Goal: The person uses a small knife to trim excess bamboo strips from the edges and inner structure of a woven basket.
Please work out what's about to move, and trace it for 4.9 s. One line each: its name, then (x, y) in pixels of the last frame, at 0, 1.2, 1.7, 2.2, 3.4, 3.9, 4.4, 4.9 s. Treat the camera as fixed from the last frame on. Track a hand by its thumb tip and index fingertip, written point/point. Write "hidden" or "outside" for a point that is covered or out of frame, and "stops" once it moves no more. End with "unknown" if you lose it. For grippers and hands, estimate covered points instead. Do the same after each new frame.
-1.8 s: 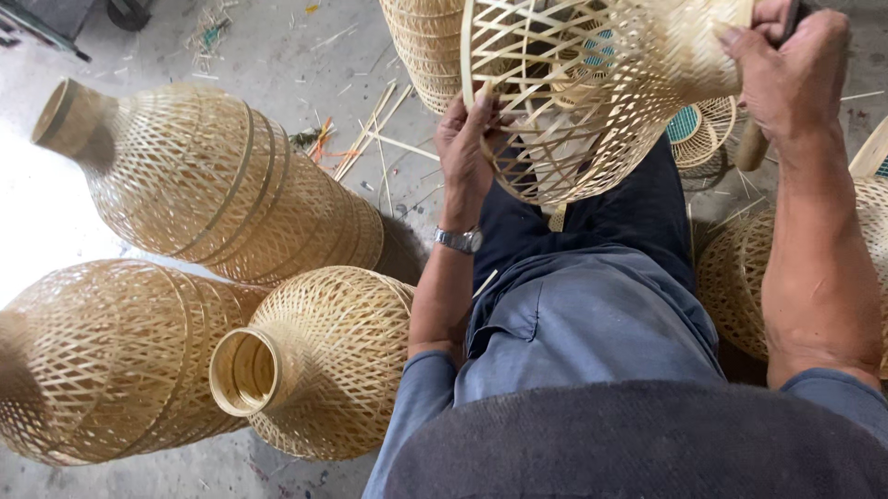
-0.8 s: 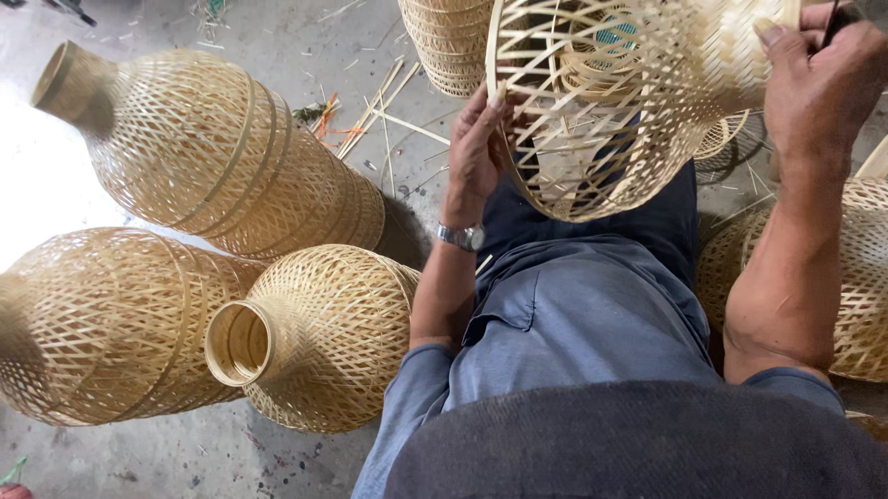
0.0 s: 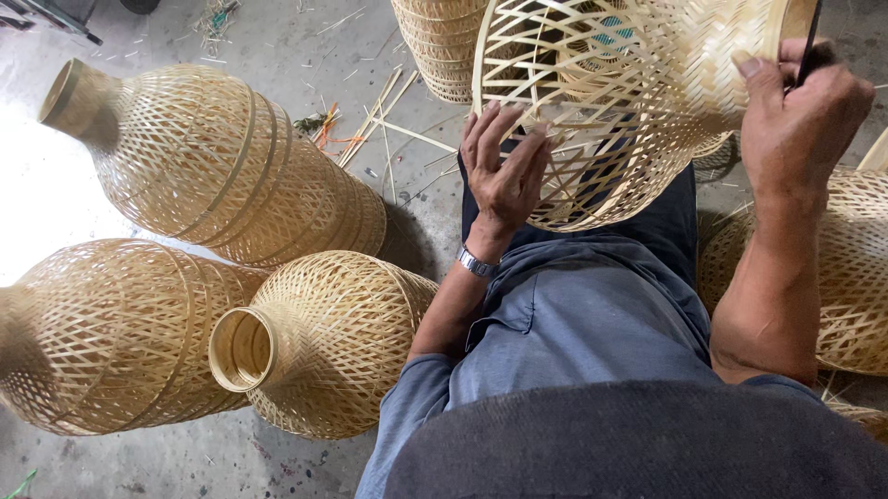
open-weave bamboo basket with neck: (627, 94) (618, 101) (618, 102) (622, 102) (628, 74) (623, 67) (623, 68) (616, 78)
small knife with wooden handle: (808, 53) (796, 68) (803, 70) (818, 78) (800, 91) (786, 108) (778, 116) (776, 121)
left hand: (551, 145)/(543, 128) (550, 160)/(534, 119) (514, 150)/(494, 125) (484, 136)/(488, 121) (482, 108)/(481, 88) (480, 111)/(473, 85) (475, 111)/(467, 87) (509, 110)/(481, 71)
right hand: (757, 72)/(766, 74) (744, 86)/(755, 87) (748, 90)/(757, 83) (762, 93)/(768, 89) (739, 112)/(749, 143) (727, 115)/(733, 134) (725, 125)/(728, 142) (713, 126)/(715, 139)

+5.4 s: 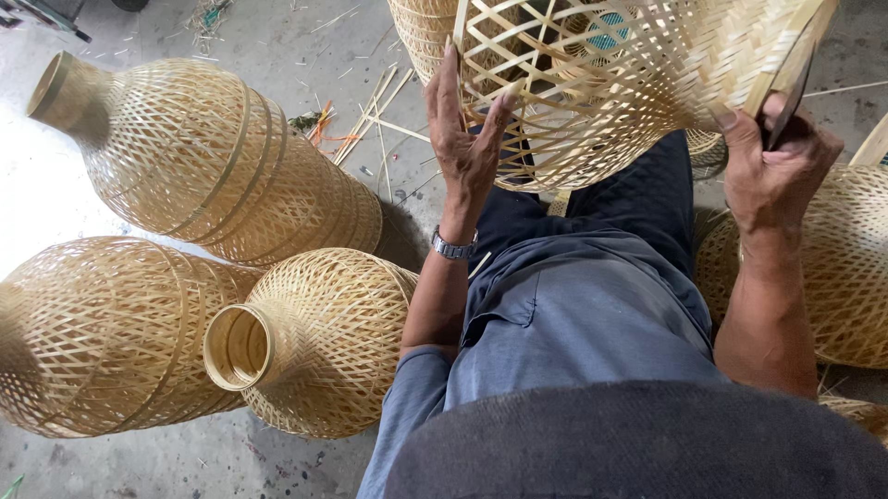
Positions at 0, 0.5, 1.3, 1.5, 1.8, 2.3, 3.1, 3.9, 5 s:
open-weave bamboo basket with neck: (617, 73) (621, 78) (617, 72) (613, 78) (614, 77) (613, 73) (598, 77) (608, 55) (621, 50)
small knife with wooden handle: (783, 114) (767, 113) (762, 127) (751, 134) (751, 140) (744, 142) (725, 142) (787, 60) (807, 86)
left hand: (507, 98)/(453, 52) (552, 110)/(532, 93) (493, 93)/(429, 51) (505, 99)/(475, 75) (517, 102)/(489, 81) (509, 94)/(491, 78) (524, 97)/(503, 78) (457, 100)/(453, 85) (455, 95)/(440, 72)
right hand: (729, 120)/(735, 144) (719, 112)/(731, 129) (714, 120)/(736, 138) (715, 132)/(737, 145) (711, 134)/(741, 155) (703, 135)/(733, 157) (685, 134)/(706, 139) (723, 86)/(745, 121) (734, 102)/(748, 141)

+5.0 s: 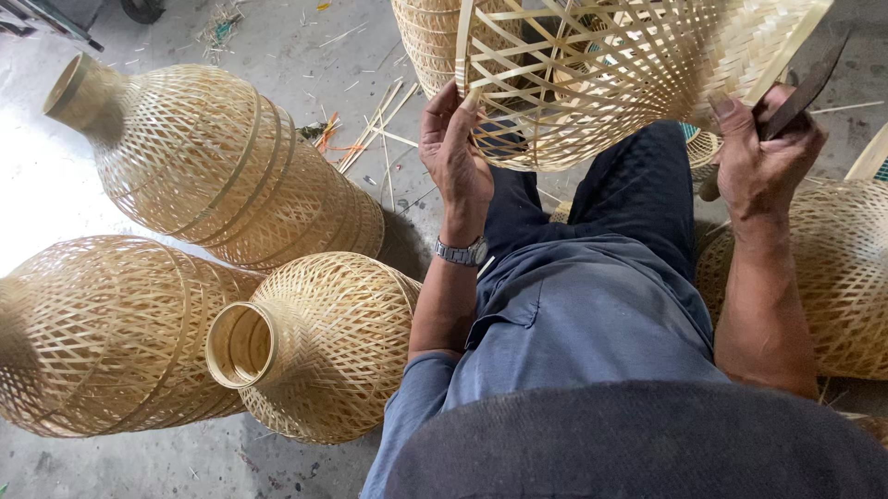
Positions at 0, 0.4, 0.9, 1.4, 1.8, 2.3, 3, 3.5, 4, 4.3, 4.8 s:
open-weave bamboo basket with neck: (622, 67) (622, 73) (624, 79) (622, 89) (615, 93) (619, 93) (629, 98) (647, 96) (656, 104) (657, 107) (665, 111)
small knife with wooden handle: (795, 103) (789, 104) (795, 107) (797, 108) (779, 113) (792, 124) (790, 131) (591, 141) (588, 146) (594, 139) (596, 99)
left hand: (466, 105)/(452, 84) (470, 108)/(458, 85) (477, 116)/(463, 90) (486, 115)/(485, 101) (479, 120)/(473, 109) (486, 137)/(476, 108) (491, 127)/(491, 98) (525, 119)/(531, 90) (531, 130)/(536, 100) (534, 127)/(542, 99) (544, 132)/(553, 102)
right hand: (728, 116)/(742, 153) (719, 106)/(723, 138) (726, 118)/(728, 144) (734, 127)/(743, 161) (718, 132)/(723, 149) (728, 136)/(738, 168) (757, 140)/(764, 166) (604, 135)/(593, 98) (615, 136)/(596, 106) (612, 143)/(602, 116) (604, 136)/(630, 117)

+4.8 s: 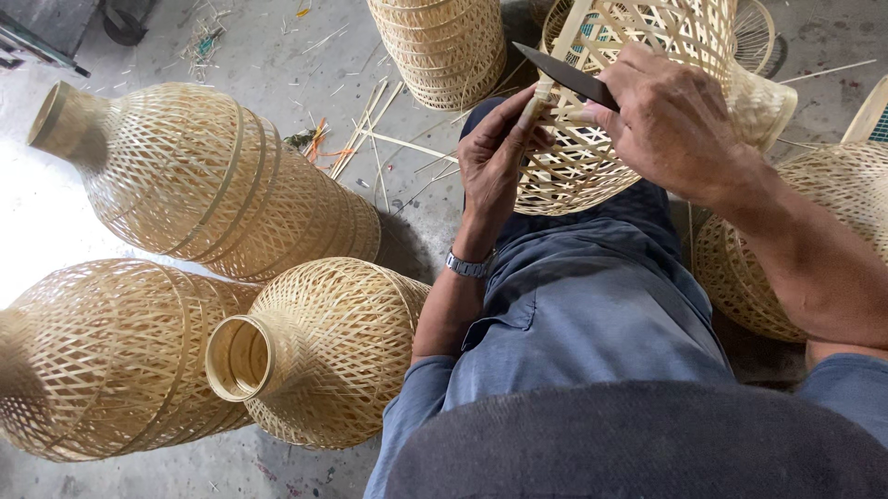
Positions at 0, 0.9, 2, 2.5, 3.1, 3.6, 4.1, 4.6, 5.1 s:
open-weave bamboo basket with neck: (645, 86) (649, 91) (618, 70) (616, 82) (616, 90) (614, 92) (610, 91) (618, 89) (621, 97)
small knife with wooden handle: (576, 80) (549, 92) (821, 68) (801, 73) (796, 78) (793, 81) (797, 85) (810, 89) (829, 119)
left hand: (526, 119)/(533, 88) (528, 123)/(535, 97) (468, 123)/(465, 102) (471, 122)/(467, 111) (521, 137)/(474, 91) (527, 143)/(459, 72) (458, 119)/(454, 86) (465, 121)/(457, 85) (476, 123)/(462, 77)
right hand: (587, 117)/(612, 96) (575, 118)/(584, 102) (743, 105)/(760, 136) (738, 107)/(752, 129) (738, 110)/(759, 126) (734, 113)/(752, 124) (738, 118)/(770, 156) (748, 118)/(779, 152) (758, 156)/(775, 185)

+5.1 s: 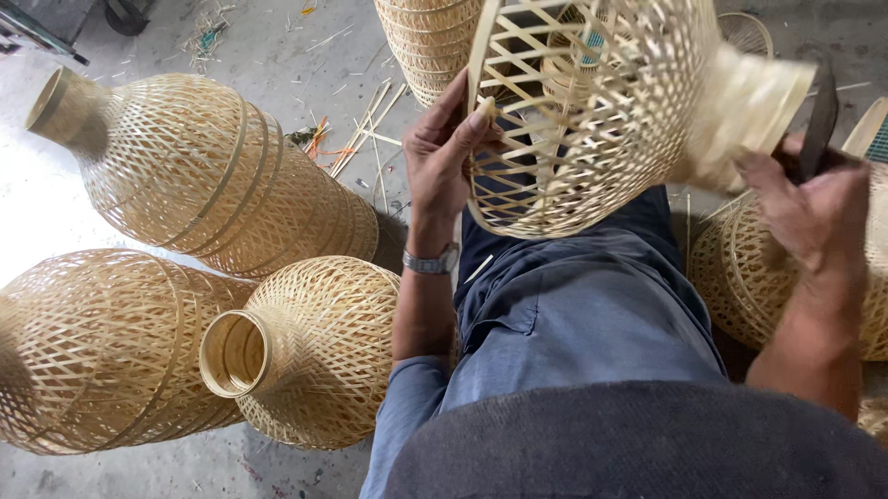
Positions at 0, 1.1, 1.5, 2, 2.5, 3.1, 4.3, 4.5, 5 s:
open-weave bamboo basket with neck: (622, 100) (594, 102) (600, 103) (605, 105) stops
small knife with wooden handle: (820, 128) (547, 176) (536, 157) (514, 112) (513, 83) (519, 70) (533, 59) (535, 58) (527, 61)
left hand: (479, 119)/(467, 74) (456, 113)/(468, 99) (467, 117)/(479, 100) (472, 113)/(485, 104) (473, 108)/(487, 89) (476, 99)/(488, 72) (483, 91)/(501, 63) stops
right hand: (752, 162)/(768, 191) (563, 188)/(537, 118) (558, 143)/(538, 109) (542, 128)/(539, 114) (538, 114)/(563, 107) (543, 110)/(566, 106) (561, 102)/(570, 97) (564, 98)/(573, 96) (553, 100)/(576, 100)

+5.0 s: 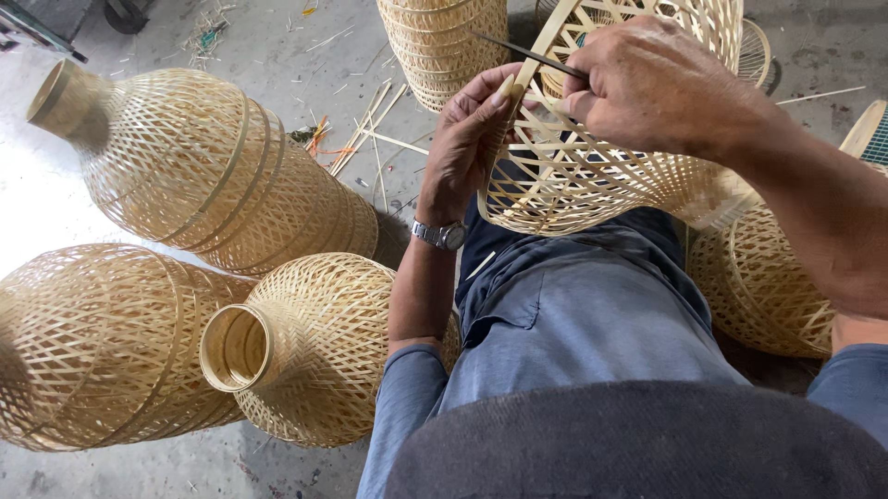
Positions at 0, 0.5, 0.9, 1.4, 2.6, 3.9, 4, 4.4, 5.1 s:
open-weave bamboo basket with neck: (631, 111) (624, 110) (620, 109) (606, 74) (608, 84) (616, 80) (616, 78) (618, 88) (614, 89)
small knife with wooden handle: (547, 61) (538, 65) (522, 74) (834, 74) (818, 26) hidden hidden hidden hidden
left hand: (499, 92)/(519, 67) (498, 96)/(514, 82) (502, 101)/(504, 85) (459, 85)/(462, 65) (474, 97)/(475, 81) (479, 71)/(482, 54) (480, 63)/(486, 56) (491, 70)/(494, 54) (474, 72)/(466, 39)
right hand: (573, 102)/(595, 102) (558, 106)/(582, 99) (540, 109)/(571, 101) (782, 83)/(813, 36) (783, 48)/(774, 48) (791, 37)/(773, 50) (787, 38)/(768, 53) (791, 51)/(773, 77) (788, 37)/(779, 51)

